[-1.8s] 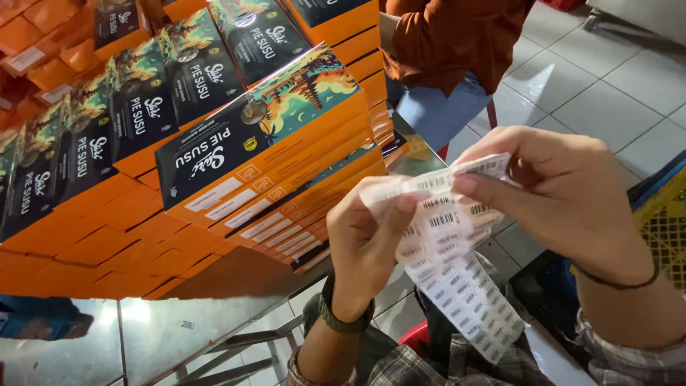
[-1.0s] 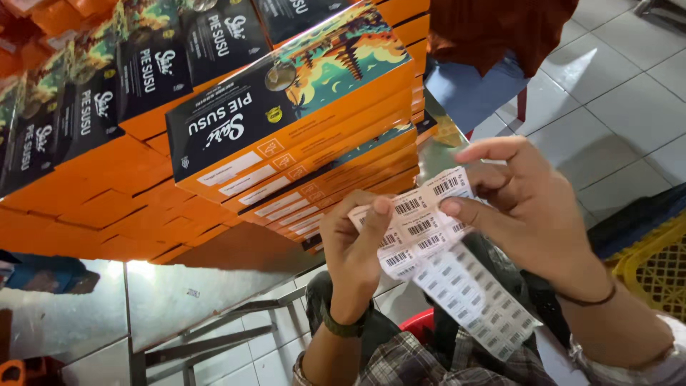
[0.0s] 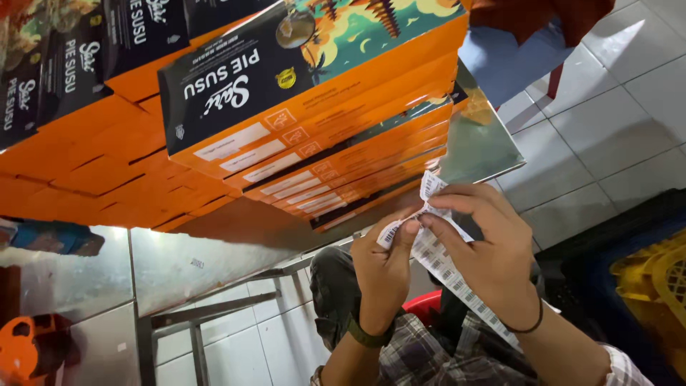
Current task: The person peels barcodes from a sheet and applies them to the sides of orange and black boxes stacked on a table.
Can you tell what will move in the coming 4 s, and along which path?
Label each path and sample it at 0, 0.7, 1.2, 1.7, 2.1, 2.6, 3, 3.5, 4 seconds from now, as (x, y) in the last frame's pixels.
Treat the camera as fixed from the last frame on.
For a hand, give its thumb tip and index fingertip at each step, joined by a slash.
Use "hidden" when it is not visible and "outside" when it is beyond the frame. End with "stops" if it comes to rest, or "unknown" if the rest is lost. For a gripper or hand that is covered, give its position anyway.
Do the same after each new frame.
white barcode label sheet: (439, 249) (432, 251) (435, 249) (488, 218) (510, 222) (548, 218) (557, 220) (561, 222) (556, 226)
left hand: (416, 229)/(416, 215) (411, 229)/(416, 210) (412, 228)/(412, 211) (445, 214)/(452, 205) (467, 204)/(475, 202) (511, 192)/(510, 197) (523, 189)/(521, 194) stops
right hand: (424, 221)/(434, 205) (420, 224)/(432, 215) (429, 224)/(433, 215) (499, 208)/(498, 206) (538, 209)/(537, 203) (578, 210)/(573, 202) (585, 209)/(582, 200) (588, 214)/(586, 206) (585, 221)/(582, 214)

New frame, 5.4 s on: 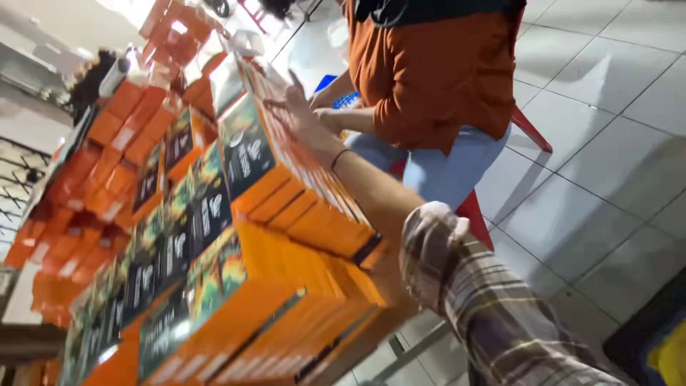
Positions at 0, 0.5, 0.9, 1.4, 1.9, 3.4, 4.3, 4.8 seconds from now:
small white barcode sticker: hidden hidden (322, 176) (232, 320) (232, 323) (241, 319) (230, 326) (230, 324)
orange and black Pie Susu box: (198, 306) (198, 306) (198, 306) (165, 328) (176, 333) (186, 335) (183, 341) (181, 340)
right hand: (291, 88)/(290, 66) (287, 88)/(286, 60) (334, 209)/(327, 195) (238, 320)/(252, 310) (240, 322)/(248, 321) (244, 318)/(257, 319) (236, 327)/(243, 296) outside

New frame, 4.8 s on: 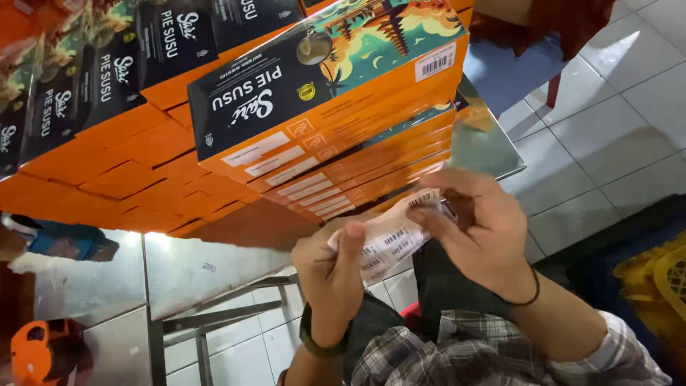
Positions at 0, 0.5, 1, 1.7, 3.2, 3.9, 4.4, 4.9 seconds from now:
white barcode label sheet: (388, 236) (392, 243) (387, 245) (393, 250) (357, 232) (354, 231) stops
small white barcode sticker: hidden hidden hidden (389, 204) (439, 104) (438, 93) (437, 89) (436, 83)
left hand: (354, 230)/(359, 259) (371, 226)/(374, 235) (368, 225)/(374, 229) (383, 221)/(380, 212) (275, 225)/(285, 218) (275, 230)/(283, 218) stops
right hand: (416, 222)/(429, 186) (410, 211)/(414, 183) (393, 232)/(394, 192) (415, 220)/(410, 201) (448, 102)/(510, 80) (449, 90)/(508, 86) (446, 90)/(506, 81) (439, 82)/(487, 59)

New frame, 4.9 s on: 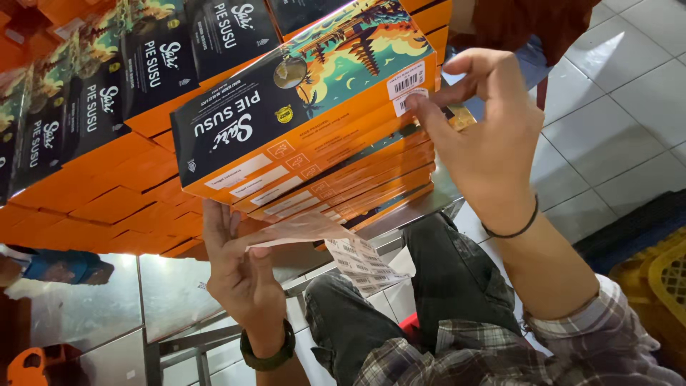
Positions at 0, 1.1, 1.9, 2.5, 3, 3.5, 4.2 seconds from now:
white barcode label sheet: (338, 244) (342, 254) (329, 261) (373, 273) (374, 272) (386, 267) (384, 260)
small white barcode sticker: (409, 102) (408, 118) (408, 111) stops
small white barcode sticker: hidden hidden hidden (370, 240) (372, 233) (384, 239) (396, 226)
left hand: (261, 252)/(270, 237) (256, 253)/(270, 240) (248, 277)/(261, 269) (372, 262)/(360, 272) (359, 246)/(361, 268) (382, 253)/(385, 252) (387, 242)/(398, 232)
right hand: (414, 100)/(457, 77) (426, 123)/(424, 86) (464, 131)/(458, 110) (385, 246)/(374, 225) (383, 243)/(379, 232) (392, 242)/(385, 234) (400, 241)/(399, 222)

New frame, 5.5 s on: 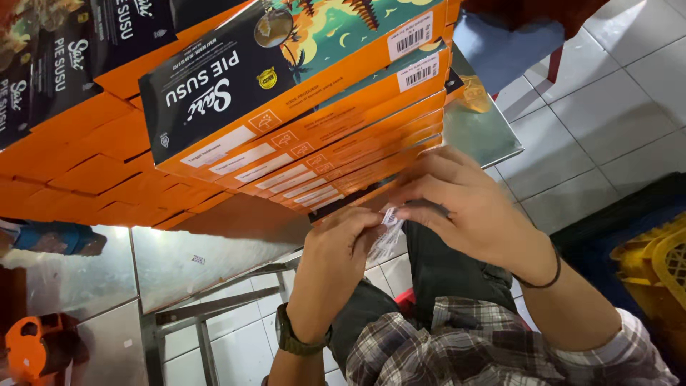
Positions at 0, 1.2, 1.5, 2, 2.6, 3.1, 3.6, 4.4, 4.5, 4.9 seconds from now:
white barcode label sheet: (386, 236) (335, 216) (336, 216) (333, 218) stops
small white barcode sticker: (390, 217) (415, 102) (415, 101) (415, 100) (416, 99) (415, 100) (416, 100) (418, 97) (417, 99) (415, 107)
left hand: (381, 231)/(383, 230) (271, 225)/(272, 225) (277, 222)/(276, 220) (276, 225)/(277, 223) (277, 226)/(276, 220) (279, 225)/(278, 220) (281, 224)/(282, 221) (282, 227)/(281, 223) (281, 226)/(282, 225) (277, 226)/(272, 219)
right hand: (399, 219)/(398, 206) (435, 107)/(436, 96) (434, 105)/(435, 94) (434, 102)/(434, 94) (435, 101)/(435, 94) (434, 103)/(435, 95) (431, 100)/(435, 94) (409, 106)/(456, 88) (401, 110)/(489, 57) (430, 101)/(451, 78)

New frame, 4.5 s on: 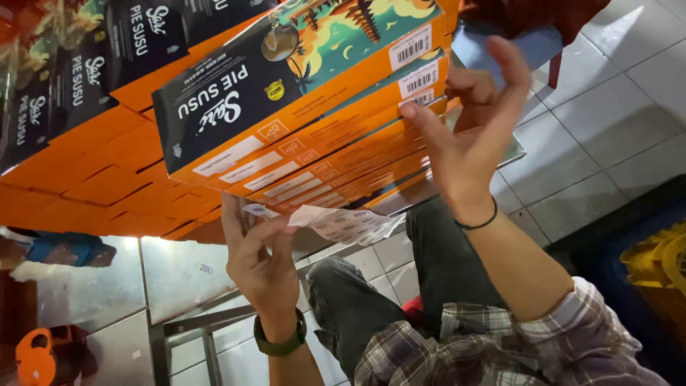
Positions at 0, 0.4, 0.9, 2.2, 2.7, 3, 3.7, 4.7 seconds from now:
white barcode label sheet: (338, 223) (338, 223) (338, 235) (374, 206) (376, 205) (380, 208) (391, 184) (347, 245)
small white barcode sticker: hidden hidden hidden (358, 223) (360, 222) (365, 218) (393, 193) (426, 129)
left hand: (288, 228)/(290, 226) (285, 229)/(279, 221) (288, 250)/(290, 254) (345, 237)/(363, 254) (341, 231)/(360, 233) (344, 225)/(367, 231) (396, 213)/(394, 198) (288, 242)/(276, 226)
right hand: (403, 111)/(486, 58) (431, 102)/(450, 80) (419, 205)/(410, 201) (367, 229)/(369, 216) (366, 227)/(370, 214) (373, 219)/(380, 202) (402, 206)/(406, 204) (436, 141)/(444, 140)

